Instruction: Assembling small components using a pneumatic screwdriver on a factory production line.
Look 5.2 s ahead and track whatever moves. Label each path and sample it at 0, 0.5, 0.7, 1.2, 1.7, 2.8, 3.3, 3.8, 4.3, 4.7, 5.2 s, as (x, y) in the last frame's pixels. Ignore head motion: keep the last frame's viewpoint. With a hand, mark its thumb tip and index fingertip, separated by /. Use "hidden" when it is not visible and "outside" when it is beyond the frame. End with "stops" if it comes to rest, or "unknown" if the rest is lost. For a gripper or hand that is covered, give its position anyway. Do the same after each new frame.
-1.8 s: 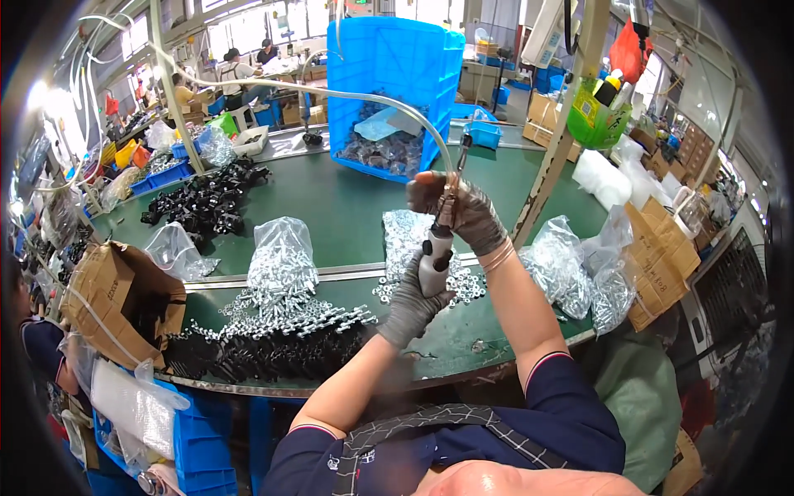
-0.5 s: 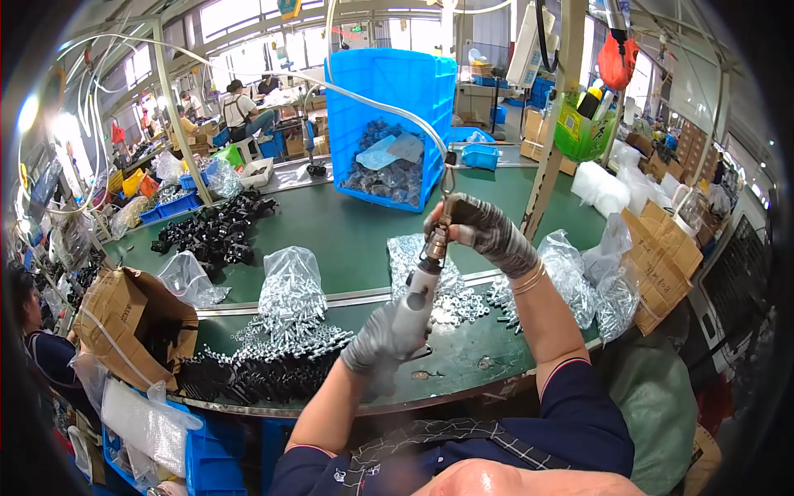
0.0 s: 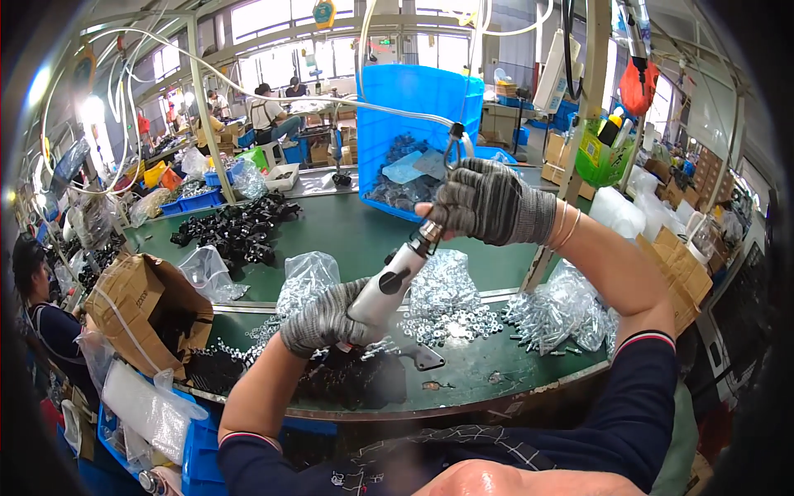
grey pneumatic screwdriver: (388, 286) (382, 275) (394, 271) (402, 273) (432, 290) (430, 295) (431, 297) (431, 295) (450, 300) (471, 294) (468, 299)
left hand: (380, 343)/(392, 297) (368, 329)/(365, 257) (385, 324)/(382, 258) (415, 324)/(402, 271) (443, 326)/(431, 284) (443, 336)/(446, 298) (441, 335)/(448, 300) (428, 333)/(456, 288) (446, 317)/(449, 309) (420, 358)/(426, 345) (410, 340)/(410, 340)
right hand: (447, 232)/(425, 208) (438, 229)/(424, 216) (448, 223)/(439, 211) (464, 187)/(450, 163) (456, 205)/(445, 209) (457, 205)/(441, 206) (461, 199)/(455, 197) (462, 194)/(451, 189) (440, 317)/(443, 289) (459, 313)/(469, 283) (467, 323)/(478, 292)

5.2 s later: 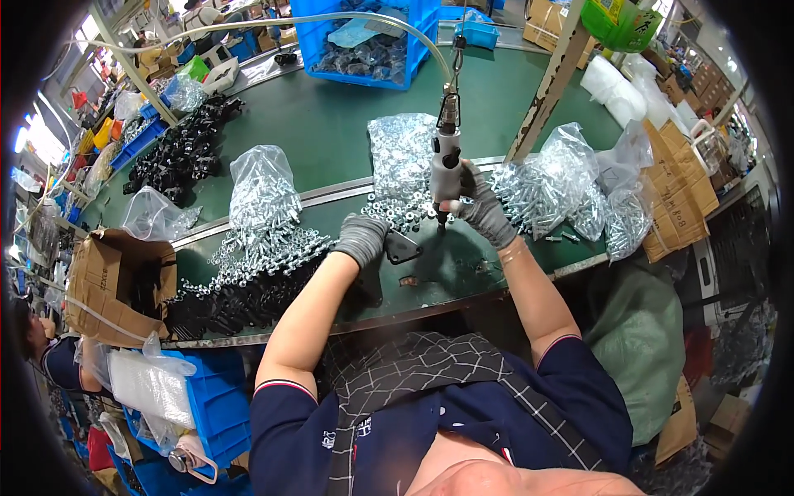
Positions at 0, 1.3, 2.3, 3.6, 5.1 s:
grey pneumatic screwdriver: (445, 171) (447, 162) (422, 70) (446, 127) (446, 127)
black metal plate with bolt: (401, 248) (401, 252) (400, 264) (401, 252) (390, 258)
left hand: (380, 229)/(380, 228) (408, 259)/(421, 250) (410, 271)/(418, 264) (405, 257)/(412, 260) (386, 269)/(405, 262)
right hand: (445, 205)/(457, 165) (444, 197)/(450, 176) (391, 106)/(420, 69) (506, 218)/(507, 212) (419, 274)/(421, 269)

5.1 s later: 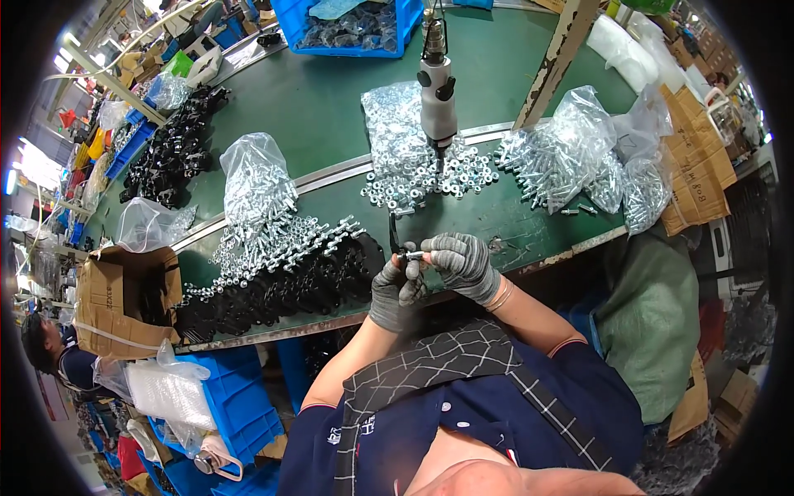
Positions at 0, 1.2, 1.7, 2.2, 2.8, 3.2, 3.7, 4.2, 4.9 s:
grey pneumatic screwdriver: (437, 103) (437, 103) (437, 103) (437, 103) (437, 103) (437, 103) (437, 103) (440, 167) (429, 204)
black metal plate with bolt: (396, 242) (401, 243) (404, 234) (407, 232) stops
small silver threaded pin: (416, 255) (420, 249) (420, 239) (424, 239) hidden hidden hidden hidden hidden
silver flange nut: hidden hidden hidden (450, 228) (442, 232) (436, 236) (428, 240) (428, 242) hidden
left hand: (392, 256)/(412, 247) (400, 254)/(427, 258) (411, 235)/(422, 239) (413, 237)/(425, 240) stops
right hand: (427, 261)/(429, 256) (433, 243)/(432, 253) (425, 209)/(428, 200) (446, 224)/(449, 218) (434, 243)/(438, 237) (430, 246)/(430, 237) (450, 143)/(454, 119) (441, 168)/(429, 135) (420, 227)/(426, 179)

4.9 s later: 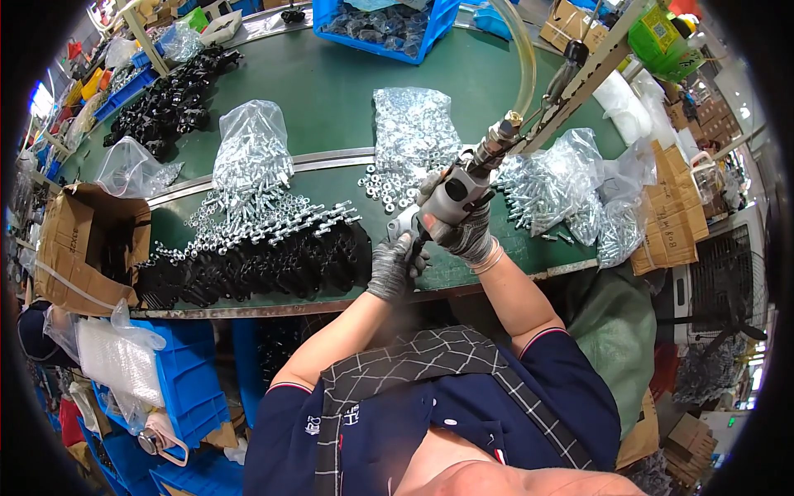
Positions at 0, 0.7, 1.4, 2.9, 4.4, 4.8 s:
grey pneumatic screwdriver: (455, 196) (491, 143) (491, 88) stops
black metal plate with bolt: hidden (361, 253) (374, 245) (390, 232) (380, 240) (382, 238)
small silver threaded pin: hidden hidden hidden (424, 226) (396, 262) (399, 258)
left hand: (408, 235)/(417, 241) (341, 285)/(333, 259) (368, 231)/(372, 219) (392, 228)/(405, 225) (372, 250)/(396, 243) (375, 248)/(394, 241)
right hand: (424, 221)/(439, 177) (454, 162)/(482, 126) (496, 188)/(493, 184) (439, 221)/(432, 221) (405, 263)/(410, 257) (411, 257)/(409, 260)

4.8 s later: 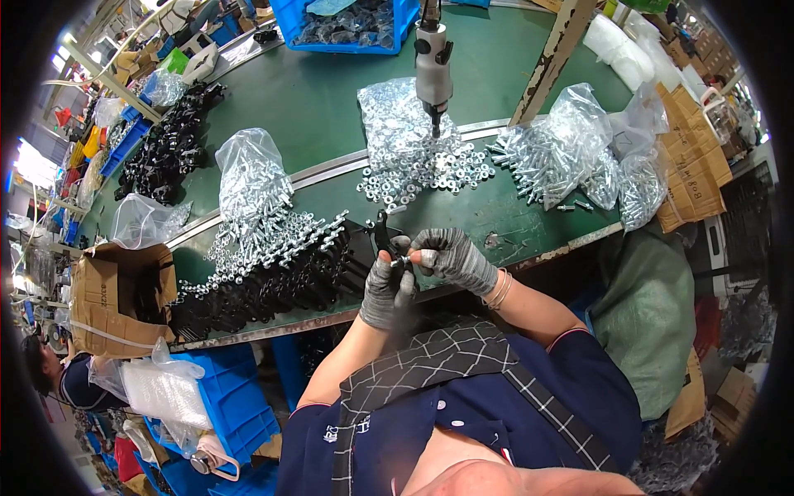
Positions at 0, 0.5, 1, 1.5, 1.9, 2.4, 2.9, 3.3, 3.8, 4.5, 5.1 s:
grey pneumatic screwdriver: (433, 68) (433, 68) (433, 68) (433, 68) (433, 68) (434, 136) (450, 172) (440, 176) (482, 107) (440, 60) (440, 60)
black metal plate with bolt: (385, 241) (413, 230) (413, 222) (416, 227) (416, 222) (416, 222) (418, 222) (417, 222) hidden hidden hidden
black metal plate with bolt: hidden hidden hidden hidden hidden hidden hidden hidden (360, 246) (363, 237) (391, 232)
small silver threaded pin: (403, 259) (431, 239) hidden hidden hidden hidden hidden hidden hidden hidden hidden
silver flange nut: hidden (463, 200) (454, 211) (444, 223) (436, 232) (434, 231) hidden hidden hidden hidden hidden
left hand: (381, 252)/(400, 241) (423, 231)/(437, 235) (419, 227)/(432, 231) (420, 230)/(427, 227) (422, 227)/(434, 231) (418, 228)/(430, 229) (419, 227)/(435, 235) (418, 230)/(428, 229) (353, 321)/(341, 305) (411, 259)/(388, 241) (395, 245)/(410, 249)
right hand: (415, 256)/(415, 259) (456, 203)/(458, 199) (443, 229)/(437, 226) (437, 234)/(440, 225) (436, 101)/(451, 74) (433, 161)/(430, 119) (436, 201)/(439, 154) (425, 211)/(431, 154) (456, 144)/(471, 100) (507, 153)/(503, 146) (432, 238)/(430, 240)

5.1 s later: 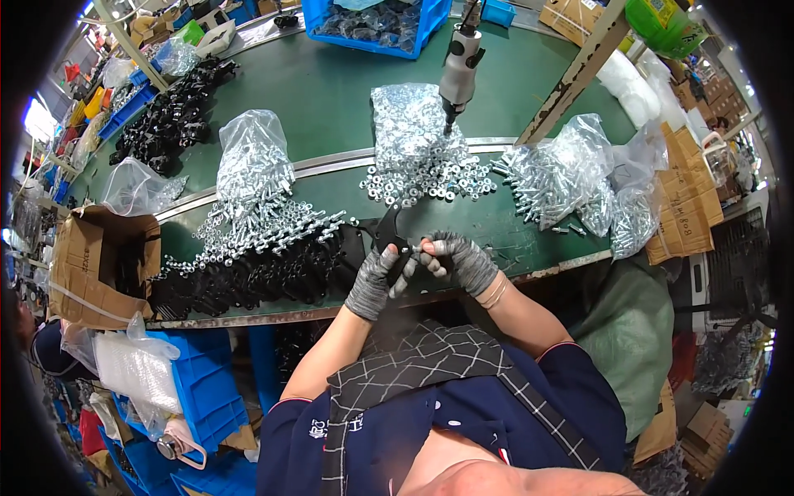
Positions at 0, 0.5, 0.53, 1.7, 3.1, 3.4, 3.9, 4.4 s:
grey pneumatic screwdriver: (460, 71) (460, 71) (460, 71) (460, 71) (460, 71) (460, 71) (474, 94) (464, 180)
black metal plate with bolt: (391, 233) (398, 241) (399, 240) (410, 228) stops
left hand: (393, 247)/(407, 253) (388, 252)/(408, 256) (389, 252)/(409, 256) (417, 234)/(421, 242) (420, 236)/(421, 234) (417, 234)/(418, 231) (419, 234)/(424, 236) (419, 235)/(424, 242)
right hand: (430, 244)/(428, 246) (424, 258)/(422, 261) (425, 257)/(423, 260) (438, 238)/(436, 239) (433, 245)/(431, 238) (430, 248)/(431, 238) (468, 118)/(487, 86) (491, 165)/(445, 151)

